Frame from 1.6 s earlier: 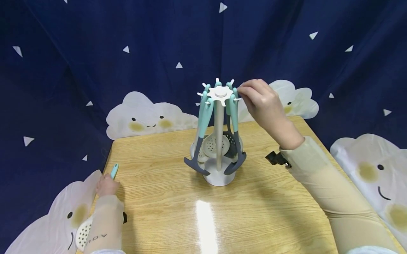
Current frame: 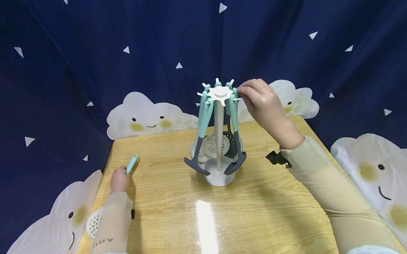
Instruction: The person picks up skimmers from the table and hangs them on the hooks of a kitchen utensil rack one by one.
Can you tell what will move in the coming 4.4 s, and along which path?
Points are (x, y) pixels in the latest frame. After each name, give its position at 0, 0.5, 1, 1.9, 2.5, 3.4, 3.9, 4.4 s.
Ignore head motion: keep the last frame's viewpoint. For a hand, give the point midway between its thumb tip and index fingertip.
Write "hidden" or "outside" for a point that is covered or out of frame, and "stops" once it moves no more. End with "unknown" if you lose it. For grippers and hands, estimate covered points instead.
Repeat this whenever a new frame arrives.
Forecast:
white skimmer with teal handle: (113, 197) (128, 178) (144, 156) (175, 147) (205, 149) (215, 148) (219, 147) hidden
left hand: (129, 171) (139, 150) (151, 134) (181, 132) (210, 134) (219, 134) (222, 132) unknown

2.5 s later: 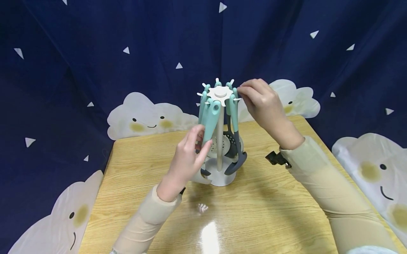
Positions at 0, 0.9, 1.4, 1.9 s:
white skimmer with teal handle: (204, 150) (215, 149) (219, 148) hidden
left hand: (210, 135) (220, 134) (222, 132) unknown

